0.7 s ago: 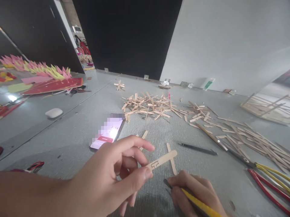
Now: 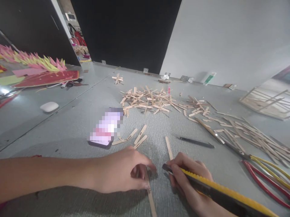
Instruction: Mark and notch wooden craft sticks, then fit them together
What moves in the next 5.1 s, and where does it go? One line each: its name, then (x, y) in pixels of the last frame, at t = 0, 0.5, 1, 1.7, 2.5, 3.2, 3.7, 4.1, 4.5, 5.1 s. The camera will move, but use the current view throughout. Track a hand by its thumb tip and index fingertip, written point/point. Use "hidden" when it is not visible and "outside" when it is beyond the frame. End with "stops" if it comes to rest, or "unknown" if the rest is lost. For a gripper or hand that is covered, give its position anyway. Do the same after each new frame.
yellow utility knife: (215, 193) (218, 194) (219, 196) (216, 195) (214, 193) (210, 188) (213, 191) (212, 202) (214, 193) (215, 196)
marked wooden craft stick: (150, 194) (152, 146) (157, 137) (154, 177) (153, 182) stops
left hand: (150, 187)/(156, 178) (143, 174)/(143, 180) (145, 149)/(154, 143) (154, 180)/(153, 173) (158, 214)/(168, 172) (158, 214)/(165, 175) (154, 212)/(167, 171) (159, 208)/(164, 177) (159, 207)/(161, 176) (159, 204)/(163, 175)
right hand: (170, 162)/(175, 181) (171, 165)/(174, 180) (171, 165)/(174, 180) (167, 167)/(172, 184) (160, 170)/(170, 184) (159, 170)/(169, 185) (160, 171)/(169, 183) (160, 173)/(170, 186) (161, 169)/(170, 185) (161, 169)/(170, 184)

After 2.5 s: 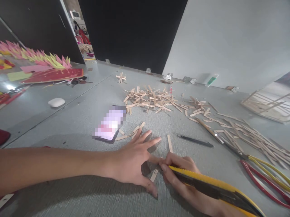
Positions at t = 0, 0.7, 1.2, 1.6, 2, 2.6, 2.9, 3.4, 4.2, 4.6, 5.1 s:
yellow utility knife: (211, 186) (207, 182) (210, 184) (209, 194) (211, 186) (211, 189) (214, 189) (223, 189) (215, 189) (212, 186) (211, 185)
marked wooden craft stick: (155, 175) (154, 176) (154, 175) (154, 175) (154, 175) (154, 174) (154, 175) (149, 169) (154, 170) stops
left hand: (158, 203)/(169, 167) (158, 203)/(165, 170) (155, 202)/(167, 167) (159, 198)/(164, 172) (159, 197)/(161, 170) (160, 194)/(164, 170) (160, 194)/(164, 170) (149, 159)/(156, 158) (157, 186)/(165, 157) (156, 188)/(167, 158) (156, 188)/(169, 157)
right hand: (161, 164)/(170, 178) (160, 165)/(169, 178) (161, 165)/(169, 177) (161, 167)/(170, 179) (162, 164)/(170, 179) (162, 164)/(170, 178) (163, 166)/(172, 179) (168, 155)/(177, 171) (164, 165)/(169, 174) (161, 167)/(167, 178) (160, 168)/(167, 178)

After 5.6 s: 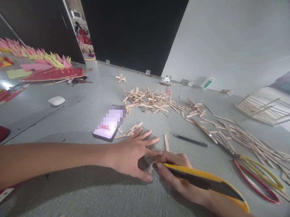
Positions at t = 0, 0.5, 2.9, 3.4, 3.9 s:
yellow utility knife: (203, 180) (202, 180) hidden (183, 170) (182, 171)
marked wooden craft stick: (151, 169) (151, 169) (152, 162) stops

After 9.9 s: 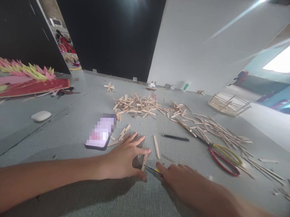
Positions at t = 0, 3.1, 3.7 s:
marked wooden craft stick: (145, 162) (142, 147) (142, 142)
thin yellow saw blade: (187, 128) hidden (182, 133)
left hand: (151, 185)/(150, 151) (143, 150)/(142, 156) (142, 144)/(141, 150)

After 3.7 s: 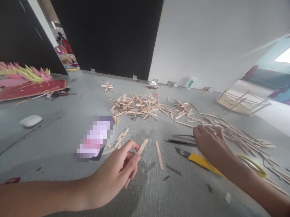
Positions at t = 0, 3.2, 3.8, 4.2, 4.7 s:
thin yellow saw blade: (188, 136) (147, 156) (148, 157) (150, 156) (153, 161)
left hand: (141, 154)/(139, 161) (137, 160)/(132, 175) (138, 155)/(132, 169) (136, 151)/(130, 166) (140, 152)/(142, 163)
right hand: (204, 138)/(196, 141) (176, 179)/(146, 154) (173, 178)/(153, 154) (170, 177)/(152, 156) (171, 177)/(156, 163)

